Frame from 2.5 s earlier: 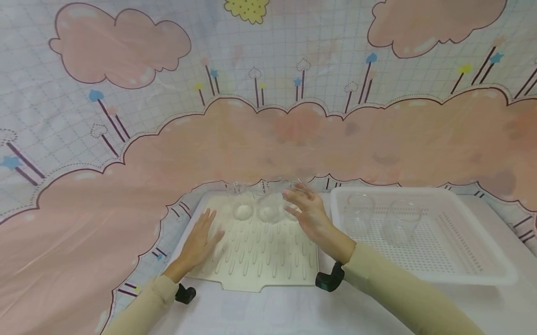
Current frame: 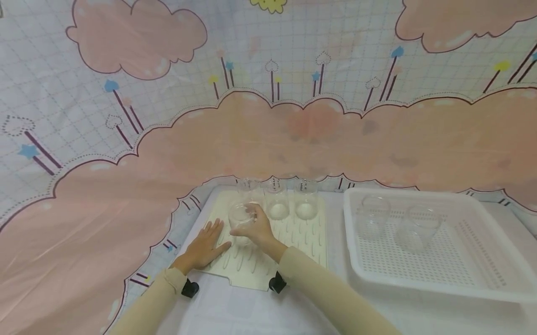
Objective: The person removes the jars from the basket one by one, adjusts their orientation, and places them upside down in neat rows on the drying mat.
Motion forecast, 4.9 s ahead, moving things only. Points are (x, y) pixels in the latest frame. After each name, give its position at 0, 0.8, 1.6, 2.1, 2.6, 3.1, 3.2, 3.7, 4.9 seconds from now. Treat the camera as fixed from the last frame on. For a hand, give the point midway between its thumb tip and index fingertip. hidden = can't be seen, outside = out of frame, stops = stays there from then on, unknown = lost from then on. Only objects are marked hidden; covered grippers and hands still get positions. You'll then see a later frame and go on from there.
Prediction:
right hand: (232, 217) (231, 214) (254, 187) (289, 171) (332, 161) (382, 160) (391, 162) (425, 175) (424, 214)

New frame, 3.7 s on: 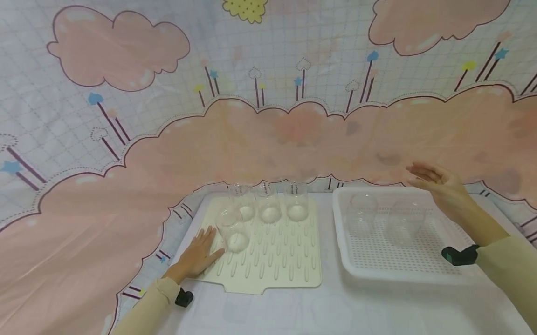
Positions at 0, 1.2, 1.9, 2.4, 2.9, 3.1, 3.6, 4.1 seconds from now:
clear plastic jar: (404, 224) (404, 224) (405, 222) (405, 223) (406, 220) (407, 219) (416, 210) (426, 200)
left hand: (213, 238) (213, 238) (213, 239) (213, 239) (212, 237) (211, 235) (200, 213) (205, 192)
right hand: (406, 171) (408, 209) (395, 219) (394, 220) (393, 217) (395, 215) (403, 207) (410, 195)

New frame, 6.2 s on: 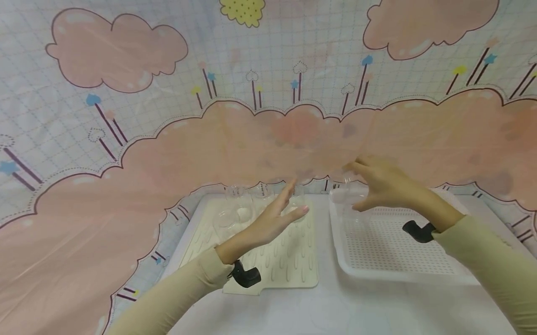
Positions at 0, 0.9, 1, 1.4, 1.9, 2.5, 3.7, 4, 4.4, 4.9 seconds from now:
clear plastic jar: (351, 190) (324, 197) (323, 198) (320, 199) (326, 199) (332, 196) (332, 195) (332, 194) (332, 195) (331, 191)
left hand: (297, 191) (314, 191) (315, 192) (315, 196) (312, 196) (312, 192) (310, 189) (311, 189) (311, 189) (300, 184)
right hand: (342, 189) (321, 201) (320, 202) (318, 205) (316, 195) (350, 170) (345, 188) (345, 185) (343, 183) (341, 182)

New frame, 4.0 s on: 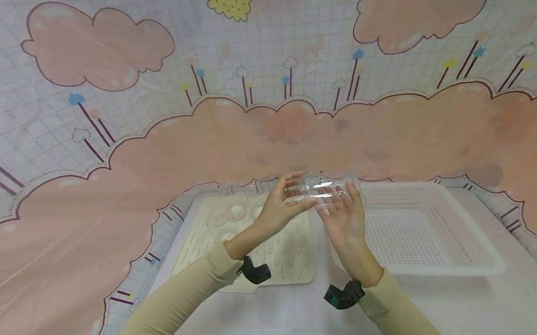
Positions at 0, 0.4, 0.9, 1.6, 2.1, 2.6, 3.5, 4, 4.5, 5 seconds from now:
clear plastic jar: (325, 191) (325, 192) (323, 188) (319, 190) (312, 186) (299, 192) (275, 200) (268, 207) (262, 219) (258, 226)
left hand: (303, 186) (303, 186) (292, 181) (247, 177) (214, 188) (201, 208) (202, 245) unknown
right hand: (337, 182) (336, 180) (334, 178) (328, 174) (318, 172) (305, 175) (280, 187) (267, 195) (255, 205) (250, 214)

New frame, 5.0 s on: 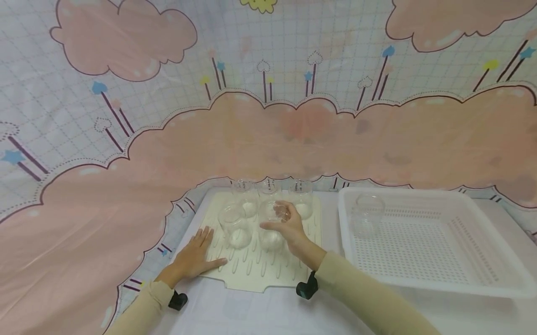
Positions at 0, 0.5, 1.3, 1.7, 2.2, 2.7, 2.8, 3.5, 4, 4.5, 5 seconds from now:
right hand: (263, 212) (260, 215) (260, 214) (269, 204) (295, 187) (321, 174) (327, 173) (363, 169) (376, 184) (372, 201) (367, 211)

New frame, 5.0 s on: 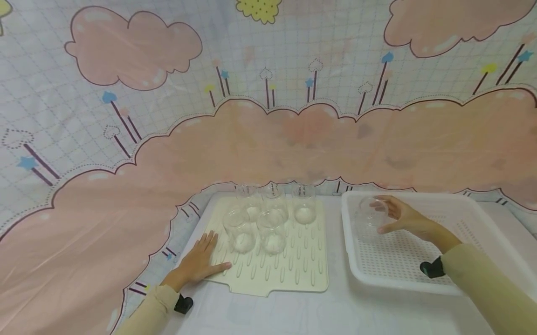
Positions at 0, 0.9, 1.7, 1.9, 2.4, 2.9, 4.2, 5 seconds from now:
clear plastic jar: (370, 219) (371, 218) (375, 215) (380, 216) (391, 216) (397, 209) (398, 183) (378, 180)
right hand: (370, 214) (361, 218) (364, 215) (368, 216) (378, 214) (386, 207) (392, 184) (371, 182)

